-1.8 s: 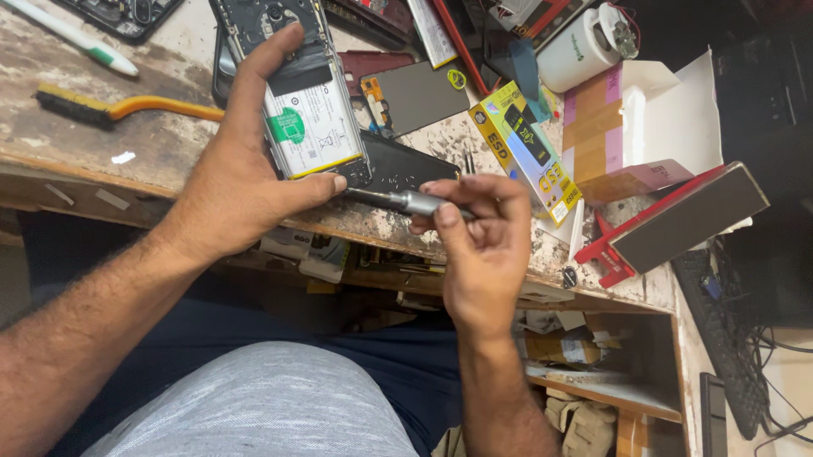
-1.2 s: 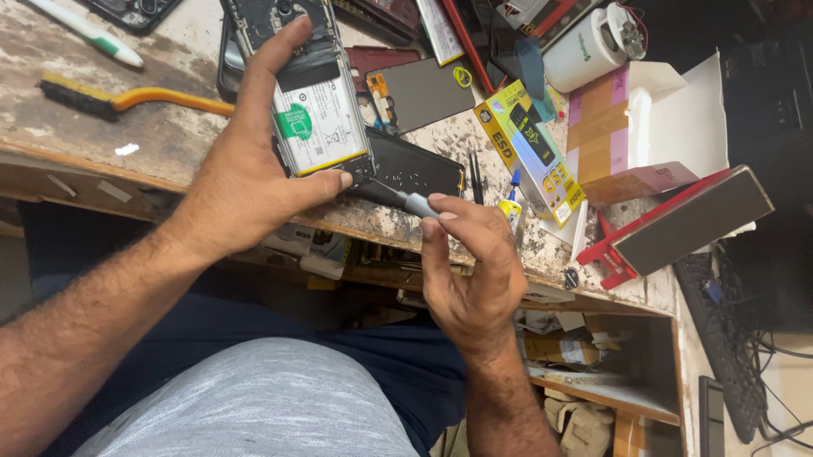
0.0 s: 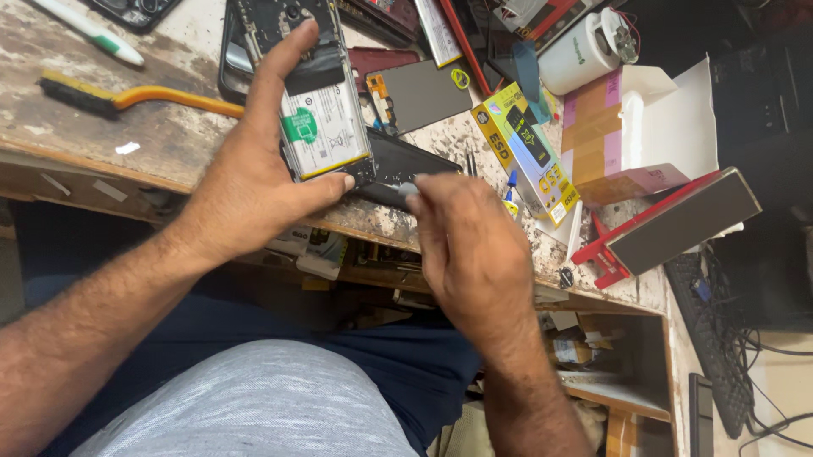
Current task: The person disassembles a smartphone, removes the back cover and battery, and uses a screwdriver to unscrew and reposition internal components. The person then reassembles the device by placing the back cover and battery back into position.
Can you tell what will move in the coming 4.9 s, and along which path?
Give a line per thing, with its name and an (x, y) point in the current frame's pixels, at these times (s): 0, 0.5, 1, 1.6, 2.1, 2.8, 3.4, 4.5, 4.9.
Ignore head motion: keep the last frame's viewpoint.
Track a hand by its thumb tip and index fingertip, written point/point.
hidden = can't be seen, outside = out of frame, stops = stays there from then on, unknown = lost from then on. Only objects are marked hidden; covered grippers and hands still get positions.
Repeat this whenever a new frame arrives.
silver precision screwdriver: (410, 192) (405, 188) (413, 188) (409, 186) (404, 186) (433, 181) (383, 201) (370, 202) (371, 207)
left hand: (341, 180)/(303, 29) (339, 182)/(294, 23) (339, 185)/(296, 23) (341, 179)/(294, 24) (345, 182)/(304, 28) (331, 175)/(287, 20) (331, 179)/(298, 25) (330, 182)/(290, 21) (331, 181)/(287, 19)
right hand: (415, 198)/(425, 180) (413, 201)/(416, 165) (417, 190)/(419, 156) (410, 183)/(411, 153) (407, 195)/(413, 162) (421, 183)/(431, 165) (398, 212)/(400, 192) (370, 207)/(372, 170) (378, 207)/(380, 172)

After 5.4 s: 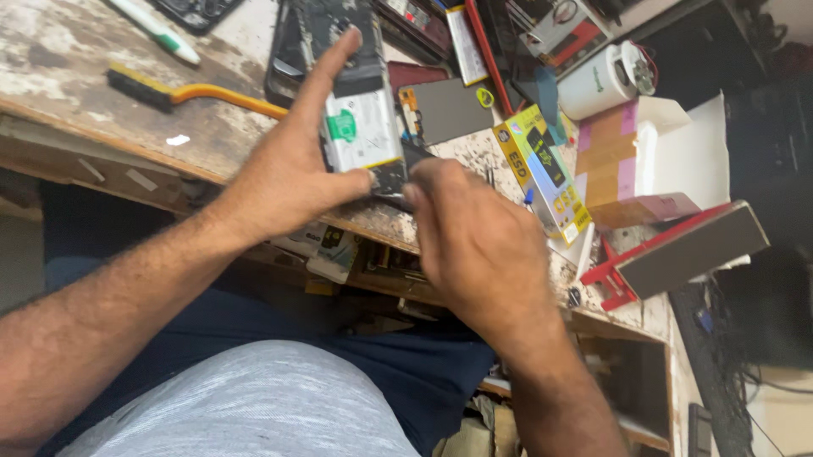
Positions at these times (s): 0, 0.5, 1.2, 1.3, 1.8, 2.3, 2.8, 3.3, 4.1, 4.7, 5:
opened smartphone with exposed battery: (353, 95) (346, 87) (349, 89) (350, 89) (348, 101) (352, 114) (365, 124) (363, 123) (369, 135) (375, 177) (372, 177)
silver precision screwdriver: (404, 197) (404, 193) (401, 196) (419, 197) (443, 191) (453, 180) (450, 180) (448, 181) (472, 178) (437, 164) (423, 159)
left hand: (362, 184)/(343, 39) (353, 177)/(334, 34) (360, 174)/(347, 31) (361, 174)/(345, 29) (364, 175)/(374, 56) (379, 160)/(389, 138) (382, 155)/(385, 157) (381, 157)/(384, 161) (378, 144)/(345, 9) (382, 162)/(378, 93) (384, 163)/(380, 93)
right hand: (407, 188)/(411, 155) (410, 199)/(424, 170) (411, 208)/(415, 186) (423, 207)/(431, 184) (442, 202)/(456, 181) (451, 194)/(475, 178) (446, 196)/(475, 181) (444, 195)/(471, 188) (470, 195)/(500, 188) (437, 180)/(470, 158) (428, 179)/(479, 153)

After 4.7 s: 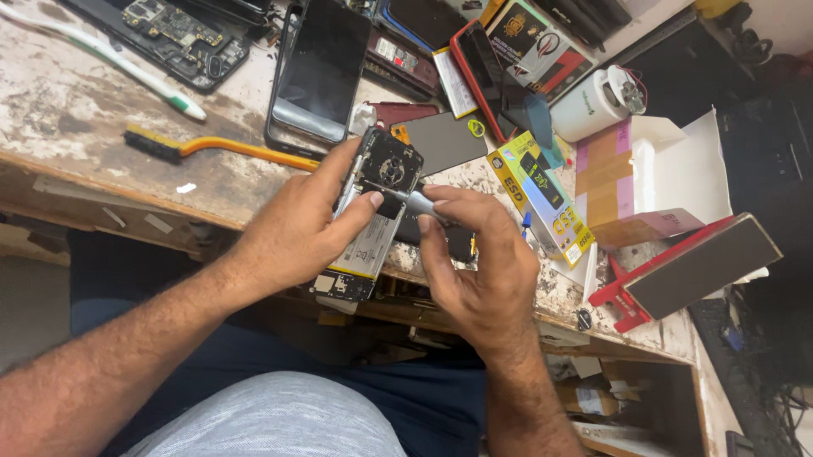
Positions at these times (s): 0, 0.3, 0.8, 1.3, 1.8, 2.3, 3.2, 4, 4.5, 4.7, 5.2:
opened smartphone with exposed battery: (368, 216) (366, 217) (364, 221) (364, 224) (362, 223) (361, 223) (364, 220) (350, 195) (352, 201) (355, 203) (360, 206)
silver precision screwdriver: (422, 204) (408, 201) (401, 202) (401, 196) (395, 192) (395, 193) (403, 191) (542, 222) (478, 232) (462, 231) (472, 231)
left hand: (374, 203)/(368, 138) (375, 203)/(369, 138) (375, 206)/(370, 141) (373, 205)/(368, 139) (372, 208)/(366, 142) (371, 208)/(367, 141) (372, 202)/(369, 142) (348, 177)/(352, 136) (353, 192)/(333, 97) (360, 190)/(358, 108) (375, 197)/(389, 184)
right hand: (425, 218)/(450, 198) (415, 217)/(457, 194) (412, 219)/(419, 204) (402, 208)/(405, 171) (400, 191)/(406, 158) (400, 191)/(411, 157) (402, 201)/(409, 162) (534, 221)/(569, 208) (472, 233)/(489, 216) (457, 233)/(472, 217) (469, 237)/(493, 218)

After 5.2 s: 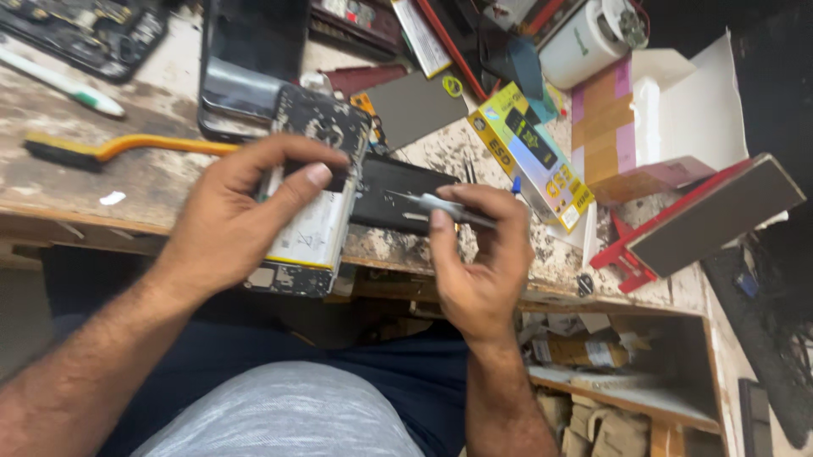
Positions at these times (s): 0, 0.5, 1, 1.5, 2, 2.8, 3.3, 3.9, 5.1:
opened smartphone with exposed battery: (309, 193) (303, 200) (307, 201) (306, 204) (304, 200) (315, 212) (314, 214) (310, 215) (310, 205)
silver precision screwdriver: (441, 207) (404, 210) (406, 214) (412, 215) (446, 204) (424, 156) (401, 153) (398, 153) (390, 142)
left hand: (323, 181)/(339, 165) (322, 196)/(334, 186) (324, 195)/(331, 186) (323, 192)/(335, 176) (313, 178)/(328, 116) (317, 194)/(336, 131) (317, 197)/(336, 132) (319, 198)/(334, 131) (316, 189)/(327, 128)
right hand: (439, 214)/(462, 191) (402, 227)/(438, 200) (402, 228)/(435, 205) (411, 227)/(446, 206) (440, 216)/(479, 200) (417, 162)/(441, 140) (409, 169)/(416, 142) (396, 153)/(402, 116) (377, 138)/(385, 105)

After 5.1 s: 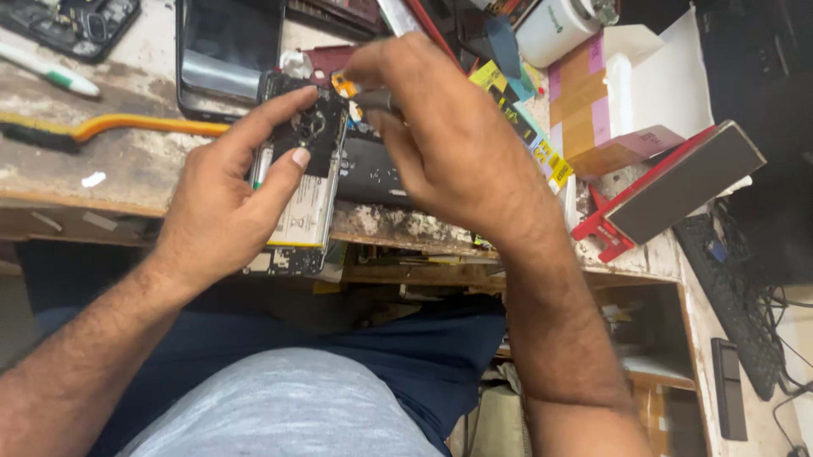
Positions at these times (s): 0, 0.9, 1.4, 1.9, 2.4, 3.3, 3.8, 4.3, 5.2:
silver precision screwdriver: (375, 100) (396, 80) (528, 150) hidden hidden hidden hidden hidden hidden
small silver side-button strip: (399, 192) (399, 192) (399, 192) (398, 187) (384, 165) (350, 114) stops
right hand: (361, 99)/(367, 59) (372, 86)/(385, 49) (564, 104)/(559, 72) (410, 189)/(413, 176) (412, 179)/(421, 171) (353, 128)/(355, 110) (355, 123)/(355, 107) (354, 120)/(352, 103) (349, 125)/(351, 104)

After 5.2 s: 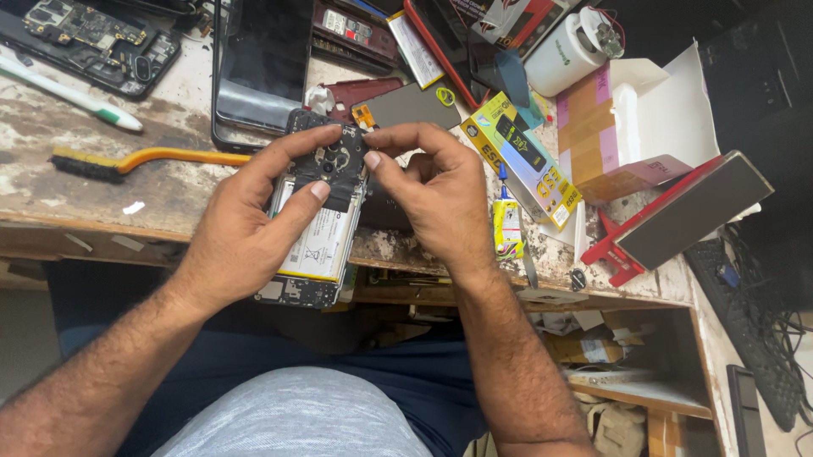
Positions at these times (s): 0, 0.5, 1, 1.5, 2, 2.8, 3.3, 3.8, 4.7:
opened smartphone with exposed battery: (313, 208) (316, 209) (319, 209) (313, 211) (316, 214) (320, 226) (320, 222) stops
small silver side-button strip: (366, 147) (371, 151) (374, 156) (377, 160) (380, 164) (405, 164) (417, 161) (399, 162) (380, 173)
left hand: (322, 191)/(335, 135) (324, 193)/(335, 135) (324, 195)/(334, 135) (320, 192)/(330, 136) (326, 193)/(344, 137) (336, 207)/(358, 157) (333, 203)/(354, 152) (336, 199)/(354, 146) (333, 198)/(353, 145)
right hand: (370, 162)/(372, 143) (369, 171)/(379, 148) (370, 173)/(381, 146) (365, 177)/(371, 143) (382, 177)/(386, 154) (420, 170)/(415, 144) (441, 174)/(442, 164) (408, 171)/(410, 158) (388, 176)/(390, 168)

